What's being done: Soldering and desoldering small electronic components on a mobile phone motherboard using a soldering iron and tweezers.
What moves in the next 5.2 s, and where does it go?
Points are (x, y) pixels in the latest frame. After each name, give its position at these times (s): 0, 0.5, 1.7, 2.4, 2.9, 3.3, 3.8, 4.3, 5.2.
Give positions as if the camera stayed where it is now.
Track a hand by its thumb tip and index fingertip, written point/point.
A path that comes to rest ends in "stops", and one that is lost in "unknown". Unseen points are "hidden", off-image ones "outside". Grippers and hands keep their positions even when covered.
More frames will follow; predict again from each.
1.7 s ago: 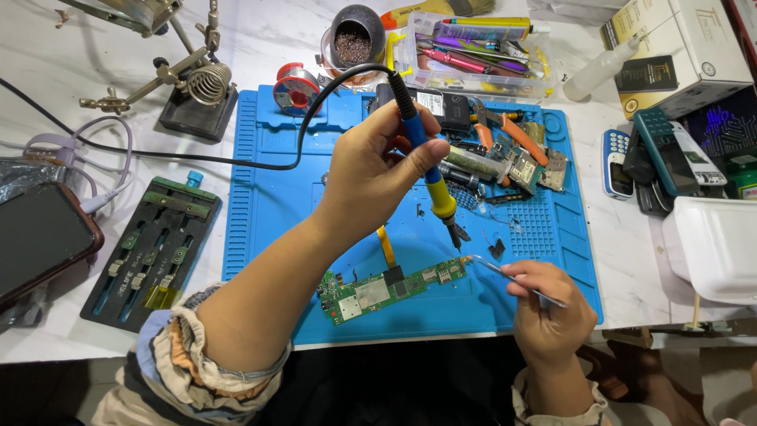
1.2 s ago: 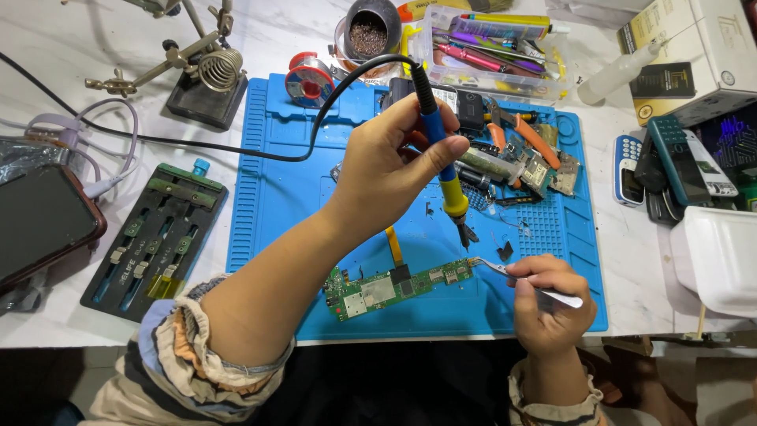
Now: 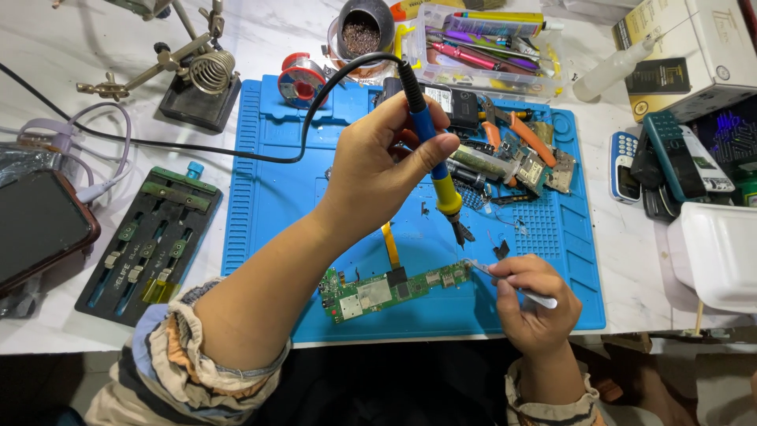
blue and yellow soldering iron: (433, 156) (434, 156) (439, 161) (439, 162) (441, 161) (442, 162) (450, 172) stops
curved metal tweezers: (512, 283) (518, 288) (504, 298) (487, 323) (504, 334) (504, 329) (511, 333) stops
left hand: (454, 140)/(443, 129) (454, 138)/(443, 126) (460, 147)/(449, 135) (460, 144)/(448, 132) (462, 144)/(451, 133) (465, 148)/(454, 139) (472, 161)/(460, 152) stops
right hand: (503, 281)/(511, 282) (508, 283)/(517, 288) (489, 291)/(503, 295) (470, 331)/(484, 331) (498, 340)/(503, 334) (495, 335)/(502, 329) (509, 342)/(514, 338) (500, 337)/(504, 331) (505, 345)/(508, 338)

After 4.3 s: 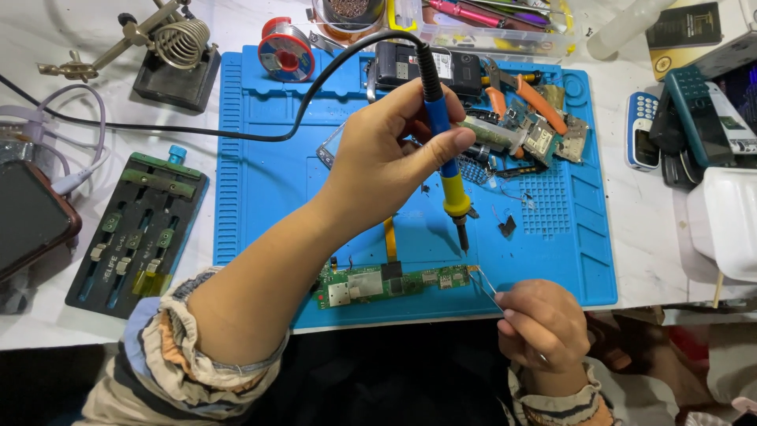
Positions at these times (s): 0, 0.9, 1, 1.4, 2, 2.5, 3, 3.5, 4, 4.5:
blue and yellow soldering iron: (446, 151) (444, 152) (444, 153) (444, 154) (442, 152) (441, 154) (442, 155) (450, 165) (455, 170) (456, 171)
left hand: (470, 136)/(459, 124) (466, 133)/(456, 124) (467, 137)/(456, 128) (470, 137)/(459, 128) (469, 137)/(459, 126) (468, 139)/(458, 128) (469, 140)/(461, 130) (477, 153)/(468, 140) (481, 161)/(470, 147) (482, 162)/(471, 147)
right hand: (504, 321)/(508, 314) (509, 330)/(511, 322) (500, 326)/(507, 316) (499, 331)/(504, 320) (482, 323)/(493, 315) (501, 312)/(500, 304) (521, 318)/(527, 308) (518, 313)/(523, 311) (514, 319)/(519, 310) (513, 321)/(518, 312)

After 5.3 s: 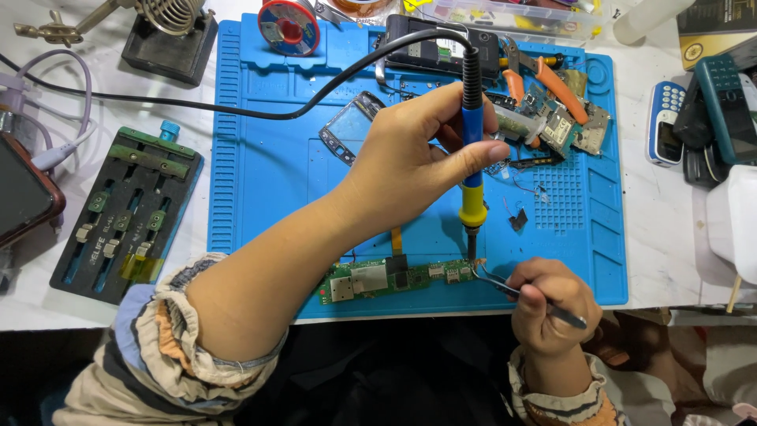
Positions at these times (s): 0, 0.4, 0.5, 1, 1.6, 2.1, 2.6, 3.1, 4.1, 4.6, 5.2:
curved metal tweezers: (529, 297) (526, 309) (527, 307) (527, 310) stops
right hand: (532, 289)/(532, 291) (530, 309)/(529, 304) (531, 307)/(529, 302) (529, 307)/(529, 305) stops

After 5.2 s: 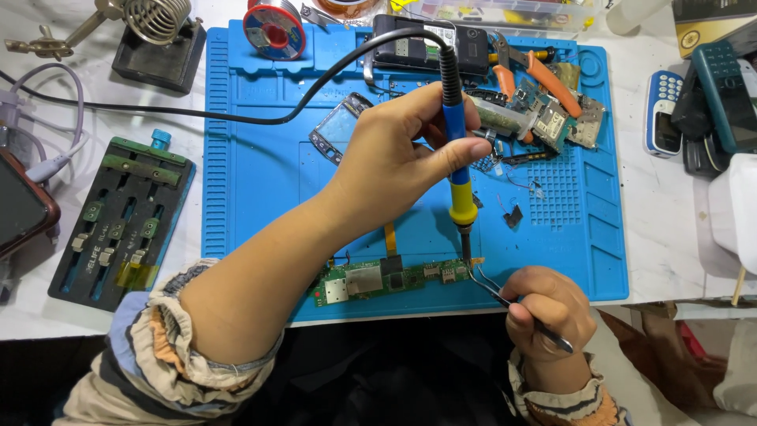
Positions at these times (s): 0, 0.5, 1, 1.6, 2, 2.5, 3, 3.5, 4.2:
blue and yellow soldering iron: (457, 159) (457, 157) (456, 157) (453, 150) (453, 147) (455, 150) (453, 147) stops
left hand: (490, 150)/(473, 133) (489, 148)/(472, 131) (489, 149)/(475, 132) (480, 137)/(468, 127) (482, 135)/(468, 123) (481, 137)/(469, 127) (483, 136)/(467, 126) (482, 134)/(466, 123) (477, 133)/(464, 119)

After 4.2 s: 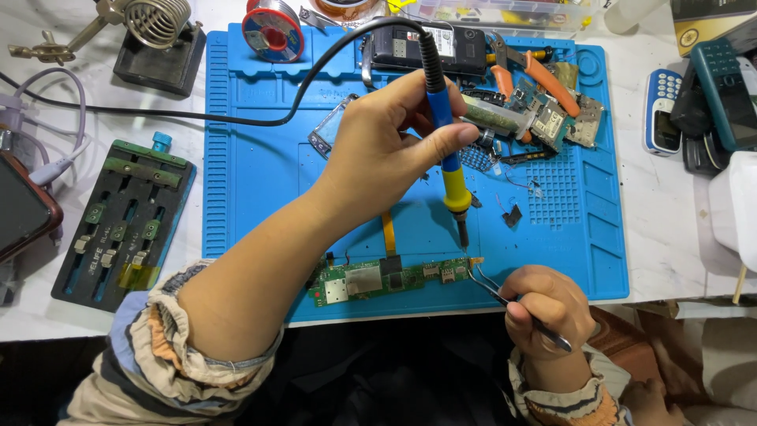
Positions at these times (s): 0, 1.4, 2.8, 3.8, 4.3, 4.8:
blue and yellow soldering iron: (447, 143) (454, 154) (452, 150) (459, 162) (457, 161) (454, 153)
left hand: (474, 133)/(461, 119) (485, 142)/(469, 129) (482, 143)/(464, 129) (491, 157)/(474, 140) (488, 154)/(471, 138) (484, 146)/(469, 128)

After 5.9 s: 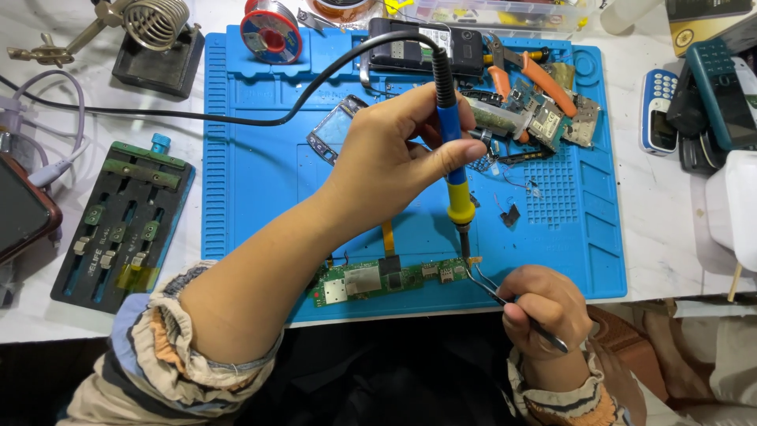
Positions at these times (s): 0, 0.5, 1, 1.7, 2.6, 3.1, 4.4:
curved metal tweezers: (516, 311) (574, 269) (546, 281) (536, 279) (541, 304) (532, 299) (521, 307)
right hand: (512, 309)/(518, 307) (583, 264)/(578, 265) (540, 272)/(548, 281) (527, 274)/(540, 280) (534, 294)/(550, 303) (523, 289)/(541, 295) (514, 307)/(534, 309)

